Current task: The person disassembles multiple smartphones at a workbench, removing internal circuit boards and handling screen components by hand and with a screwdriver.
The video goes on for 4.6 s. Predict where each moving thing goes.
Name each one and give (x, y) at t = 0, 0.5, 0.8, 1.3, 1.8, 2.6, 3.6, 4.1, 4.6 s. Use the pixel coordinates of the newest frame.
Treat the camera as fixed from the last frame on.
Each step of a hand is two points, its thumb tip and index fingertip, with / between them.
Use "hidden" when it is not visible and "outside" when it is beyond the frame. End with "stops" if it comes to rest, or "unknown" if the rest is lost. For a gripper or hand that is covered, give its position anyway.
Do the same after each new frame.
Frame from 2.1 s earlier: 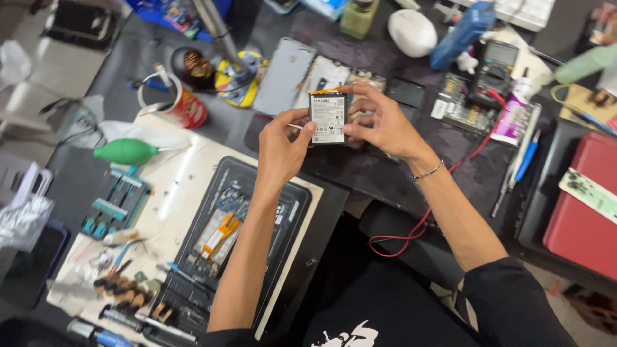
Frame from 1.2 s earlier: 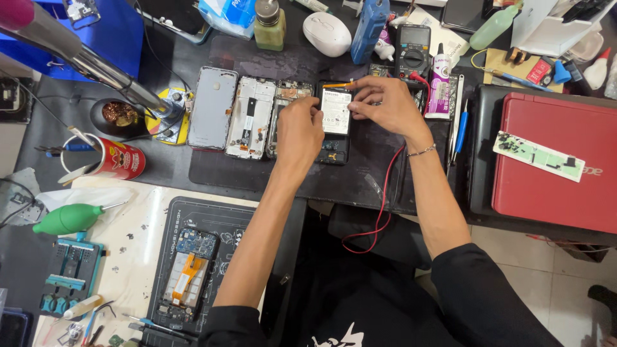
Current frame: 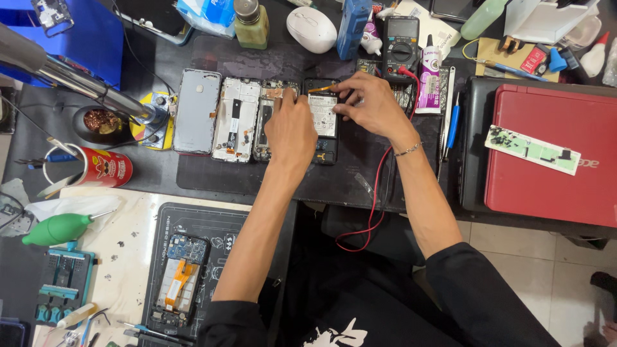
opened phone chassis with blue circuit board and orange ribbon: (179, 280) (179, 280) (179, 280) (179, 280) (179, 280) (179, 280) (169, 299) (164, 309) (165, 311)
left hand: (303, 119)/(303, 106) (304, 166)/(303, 145) (300, 165)/(300, 148) (298, 165)/(296, 160) (293, 167)/(296, 158) (277, 167)/(297, 153) (152, 247)/(154, 249) (149, 329)/(137, 327) (184, 333)/(132, 328)
right hand: (336, 109)/(334, 92) (337, 125)/(333, 87) (335, 125)/(331, 89) (337, 127)/(333, 86) (338, 126)/(334, 88) (341, 126)/(337, 88) (206, 192)/(209, 187) (188, 293)/(136, 294) (194, 290)/(140, 291)

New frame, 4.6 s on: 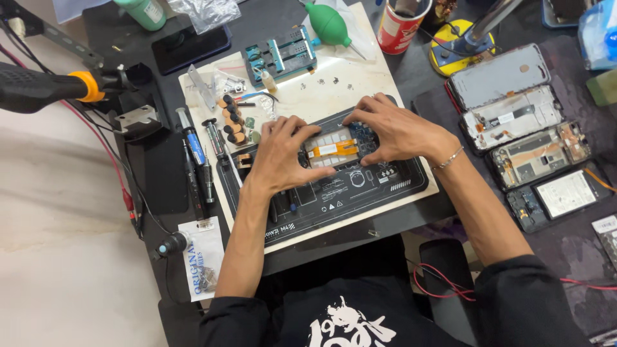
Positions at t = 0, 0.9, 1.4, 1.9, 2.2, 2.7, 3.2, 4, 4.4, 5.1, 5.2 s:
opened phone chassis with blue circuit board and orange ribbon: (330, 149) (332, 137) (333, 136) (331, 137) (330, 137) (332, 144) (337, 135) (341, 159) (341, 156) (340, 162) (340, 161)
left hand: (330, 178)/(315, 132) (329, 165)/(317, 122) (328, 167)/(318, 121) (329, 167)/(317, 121) (330, 164)/(316, 121) (330, 169)/(318, 125) (336, 164)/(315, 123) (323, 145)/(319, 125) (329, 147)/(321, 115) (327, 146)/(324, 120) (327, 145)/(325, 118)
right hand: (367, 167)/(347, 122) (367, 158)/(344, 112) (368, 158)/(347, 114) (367, 159)/(348, 113) (367, 156)/(348, 111) (373, 158)/(353, 113) (369, 150)/(349, 98) (358, 128)/(345, 113) (355, 129)/(346, 112) (350, 147)/(351, 117) (352, 147)/(352, 118)

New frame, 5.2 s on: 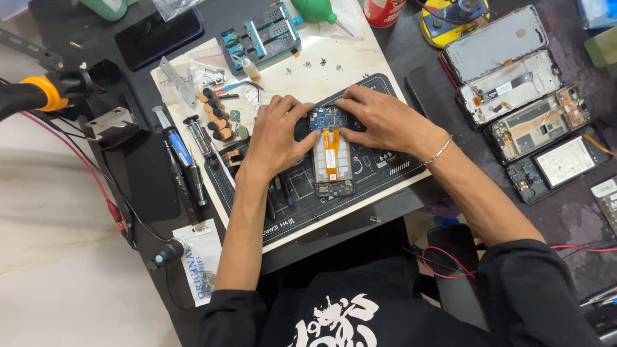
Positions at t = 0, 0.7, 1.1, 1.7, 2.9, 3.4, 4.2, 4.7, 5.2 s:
right hand: (343, 135)/(340, 103) (344, 134)/(342, 101) (343, 133)/(342, 107) (342, 131)/(342, 106) (338, 130)/(337, 97) (353, 126)/(335, 95) (342, 132)/(339, 103) stops

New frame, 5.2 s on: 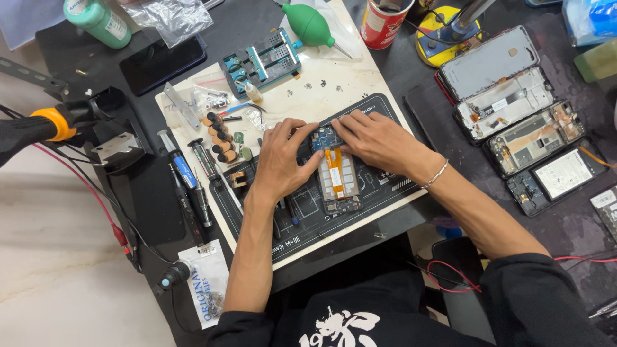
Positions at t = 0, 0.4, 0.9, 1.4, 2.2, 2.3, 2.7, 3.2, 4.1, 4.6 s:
left hand: (320, 155)/(316, 125) (320, 155)/(315, 126) (320, 155)/(315, 126) (320, 155)/(315, 126) (320, 155)/(315, 126) (320, 155)/(315, 126) (319, 155)/(314, 127) (319, 156)/(310, 131) (316, 156)/(314, 128) (304, 149)/(312, 130)
right hand: (342, 152)/(339, 121) (344, 152)/(339, 122) (345, 152)/(342, 120) (346, 152)/(342, 121) (346, 153)/(343, 121) (348, 153)/(343, 121) (346, 152)/(343, 122) (347, 155)/(341, 123) (345, 153)/(341, 123) (346, 177)/(334, 139)

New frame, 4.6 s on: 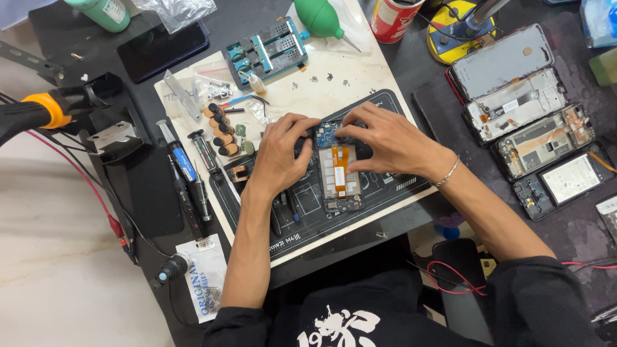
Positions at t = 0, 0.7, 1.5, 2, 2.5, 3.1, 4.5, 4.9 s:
silver metal craft knife: (229, 182) (229, 182) (229, 182) (229, 182) (231, 191) (228, 181) (283, 170) (286, 167)
left hand: (308, 143)/(317, 123) (324, 151)/(319, 122) (288, 133)/(297, 122) (243, 129)/(241, 129) (233, 188)/(222, 191) (236, 191)/(225, 190) (276, 176)/(270, 177) (279, 172)/(273, 172)
right hand: (350, 172)/(339, 133) (355, 160)/(350, 116) (350, 149)/(348, 118) (347, 148)/(346, 119) stops

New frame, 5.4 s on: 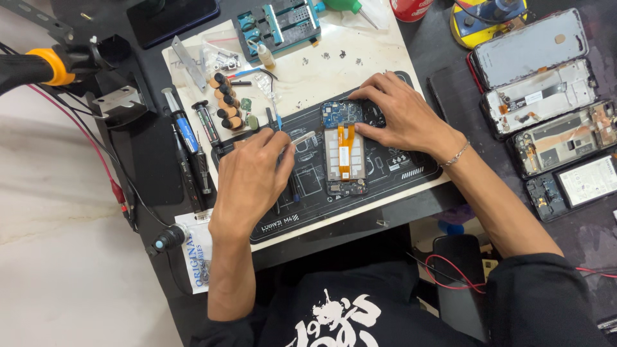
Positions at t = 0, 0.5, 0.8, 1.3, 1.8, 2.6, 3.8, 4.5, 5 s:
silver metal craft knife: (295, 143) (310, 142) (296, 148) (291, 150) (286, 142) (293, 125) (308, 125) (299, 124) (287, 126)
left hand: (292, 146)/(283, 147) (306, 152)/(299, 158) (295, 151)/(289, 152) (289, 155)/(285, 151) (283, 147)/(279, 144) (291, 128)/(286, 126) (305, 130)/(294, 137) (294, 127)/(289, 129) (278, 130)/(277, 129)

